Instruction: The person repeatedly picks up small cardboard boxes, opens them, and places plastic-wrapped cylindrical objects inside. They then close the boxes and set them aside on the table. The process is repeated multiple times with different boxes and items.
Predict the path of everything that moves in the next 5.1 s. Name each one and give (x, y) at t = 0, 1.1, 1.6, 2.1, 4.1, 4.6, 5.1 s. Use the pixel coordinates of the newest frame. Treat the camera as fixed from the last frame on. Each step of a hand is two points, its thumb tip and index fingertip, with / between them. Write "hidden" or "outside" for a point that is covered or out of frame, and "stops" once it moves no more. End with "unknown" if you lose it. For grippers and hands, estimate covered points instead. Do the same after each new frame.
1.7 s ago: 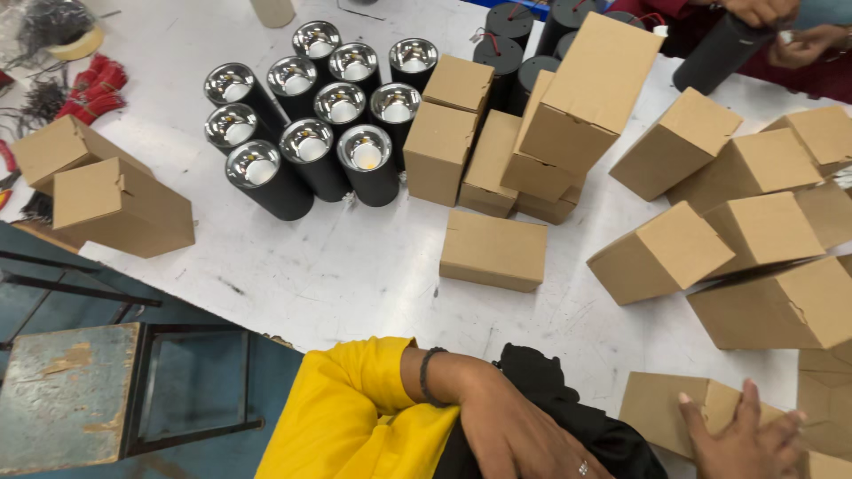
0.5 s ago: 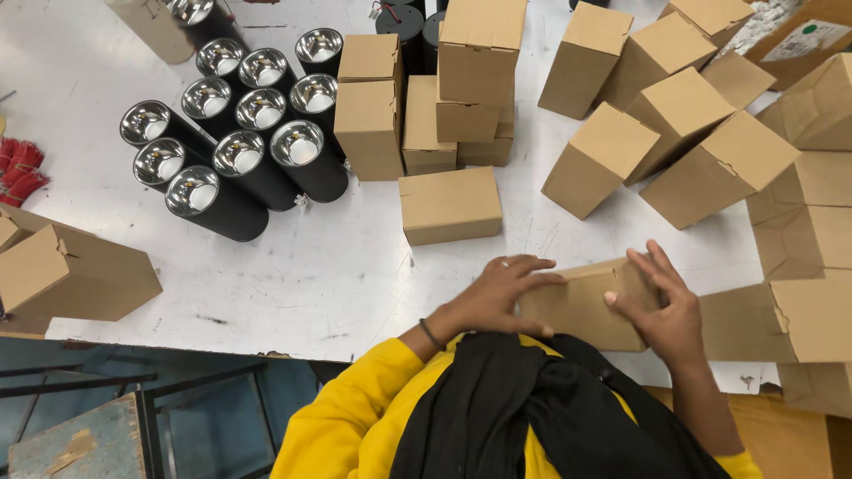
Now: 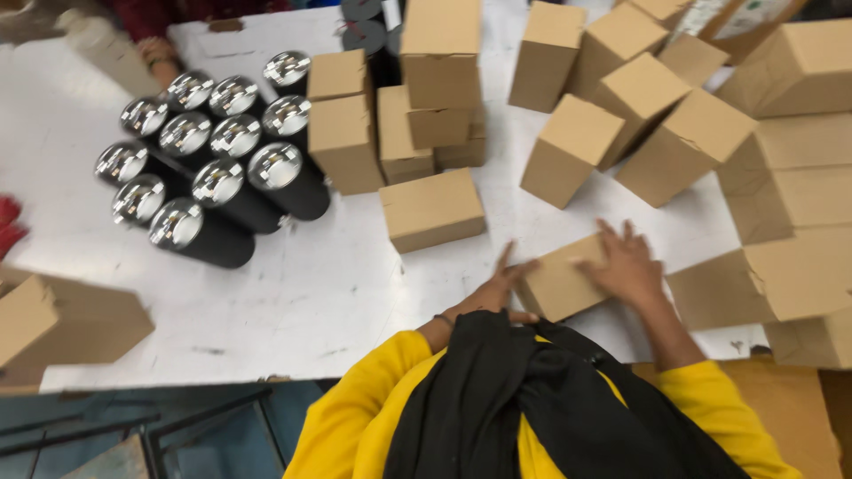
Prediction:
small brown cardboard box: (566, 278) (837, 157) (834, 122) (831, 93) stops
left hand: (531, 321)/(534, 261) (494, 256)/(499, 252) (495, 252)/(500, 248) (495, 251)/(499, 246) (492, 262)/(497, 258) stops
right hand: (576, 266)/(601, 222) (837, 229)/outside unknown

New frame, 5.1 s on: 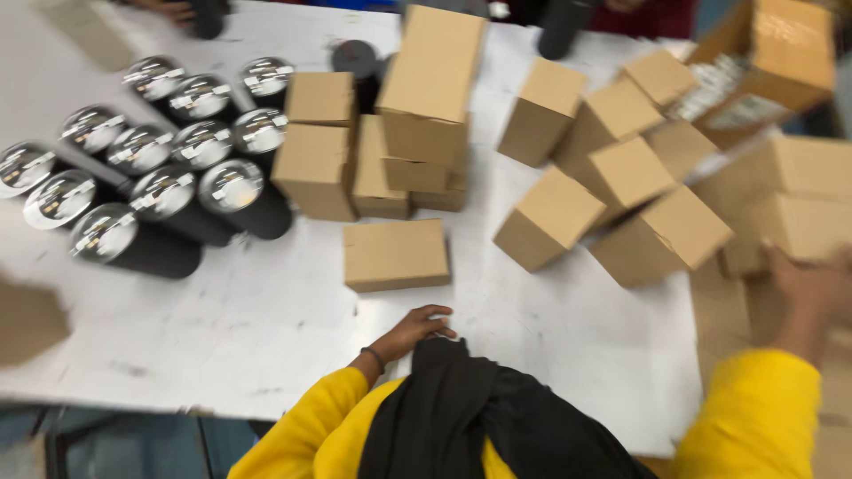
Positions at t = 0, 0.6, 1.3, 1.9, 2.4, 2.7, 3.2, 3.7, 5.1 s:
small brown cardboard box: hidden outside outside outside outside outside outside (800, 296) hidden
left hand: (442, 321)/(450, 314) (439, 314)/(446, 308) (439, 316)/(445, 310) (440, 322)/(444, 312) (442, 326)/(445, 317) (443, 327)/(448, 317) (446, 324)/(454, 314) (430, 344)/(436, 331) (251, 358)/(219, 342)

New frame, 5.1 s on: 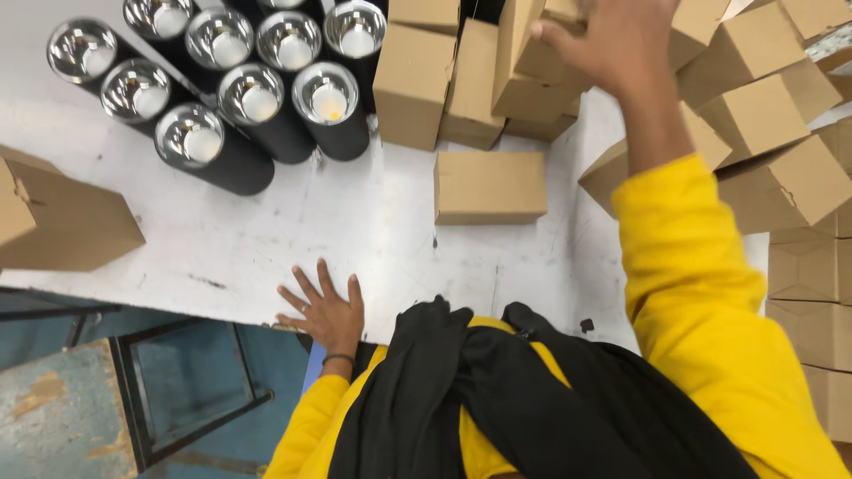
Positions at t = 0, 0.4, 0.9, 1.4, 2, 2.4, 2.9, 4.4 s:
small brown cardboard box: (490, 188) (491, 188) (431, 193) (389, 258) (360, 299) (359, 292) (359, 286) (383, 318)
left hand: (353, 280)/(319, 260) (361, 281)/(326, 249) (351, 298)/(344, 261) (294, 248)/(301, 229) (341, 320)/(347, 297) (344, 311)/(353, 288) (346, 302)/(361, 281) (353, 264)/(355, 247)

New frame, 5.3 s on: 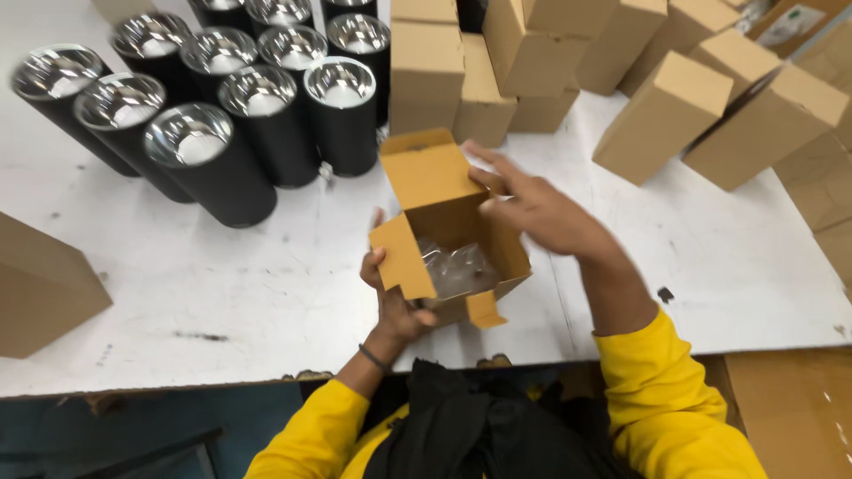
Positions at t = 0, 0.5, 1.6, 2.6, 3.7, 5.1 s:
small brown cardboard box: (450, 253) (521, 261) (549, 223) stops
clear plastic bag: (455, 267) (519, 284) (572, 346) (363, 276) (409, 339) (389, 263)
left hand: (434, 317)/(382, 245) (510, 331)/(463, 252) (442, 320)/(475, 260) (276, 317)/(273, 329) (259, 218)/(297, 206) (342, 282)/(327, 252)
right hand: (488, 213)/(476, 157) (635, 236)/(635, 225) (670, 286)/(696, 271) (364, 350)/(370, 258) (460, 250)/(442, 234) (437, 277)/(444, 253)

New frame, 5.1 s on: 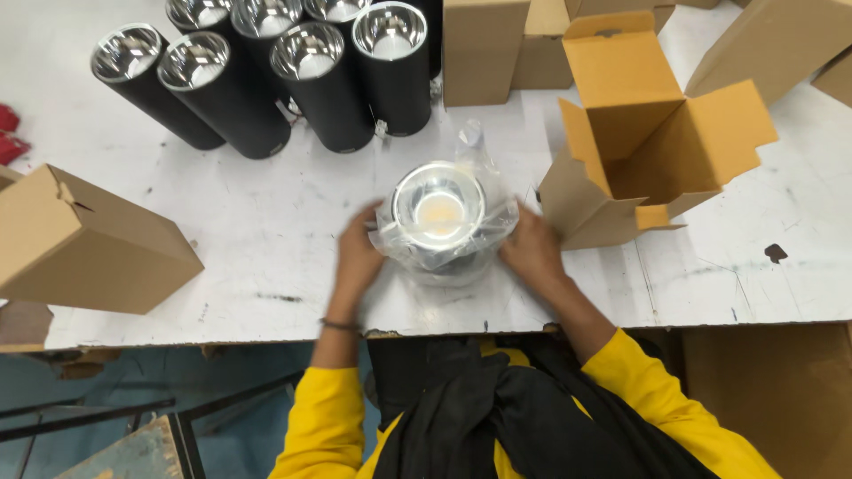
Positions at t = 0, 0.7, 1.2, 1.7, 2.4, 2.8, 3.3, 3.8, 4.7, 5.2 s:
black cylindrical light fixture: (439, 220) (441, 212) (463, 211) (461, 245) (466, 241) (463, 246) (473, 242) (475, 239) (491, 246) outside
clear plastic bag: (443, 220) (437, 214) (463, 215) (468, 241) (468, 241) (463, 249) (471, 242) (475, 240) (488, 250) outside
left hand: (398, 240)/(382, 210) (444, 272)/(427, 206) (439, 231)/(416, 172) (346, 268)/(323, 191) (444, 174)/(441, 181) (451, 184)/(444, 189) (462, 249)/(449, 235) (458, 229)/(455, 216) (411, 236)/(350, 167) (610, 214)/(524, 83)
right hand: (494, 234)/(501, 207) (438, 274)/(464, 191) (480, 235)/(480, 160) (625, 267)/(628, 233) (461, 307)/(539, 179) (456, 246)/(459, 184) (489, 213)/(465, 185) (446, 263)/(446, 166) (521, 279)/(452, 221) outside

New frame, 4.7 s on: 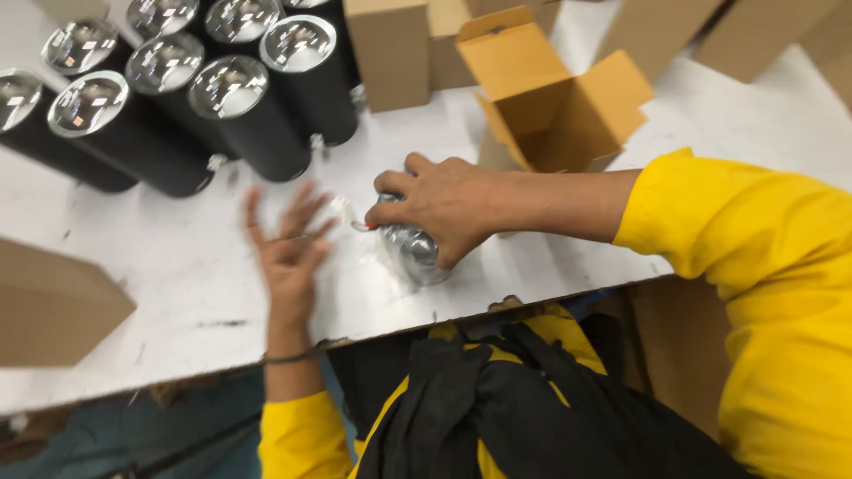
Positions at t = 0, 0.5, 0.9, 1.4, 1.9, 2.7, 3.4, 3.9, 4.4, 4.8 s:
small brown cardboard box: (550, 133) (550, 133) (536, 186) (506, 206) (511, 209) (507, 218) (507, 209) stops
black cylindrical light fixture: (415, 239) outside (600, 176) (507, 211) (503, 207) (498, 218) (512, 219) (505, 198) (502, 209) (516, 219)
clear plastic bag: (413, 243) outside (597, 176) (507, 211) (503, 207) (498, 218) (512, 219) (505, 198) (502, 209) (516, 219)
left hand: (339, 242)/(264, 182) (517, 195)/(420, 84) (542, 245)/(485, 139) (514, 269)/(445, 175) (516, 272)/(440, 176) (520, 278)/(443, 185) (521, 272)/(433, 178) (519, 270)/(438, 181) (520, 272)/(454, 210) (523, 267)/(503, 197)
right hand: (449, 267)/(376, 222) (674, 115)/outside (607, 228)/(606, 116) (498, 217)/(468, 176) (509, 171)/(459, 138) (467, 191)/(486, 180) (464, 194)/(454, 191) (542, 187)/(518, 101) (494, 210)/(475, 123) (494, 196)/(485, 177)

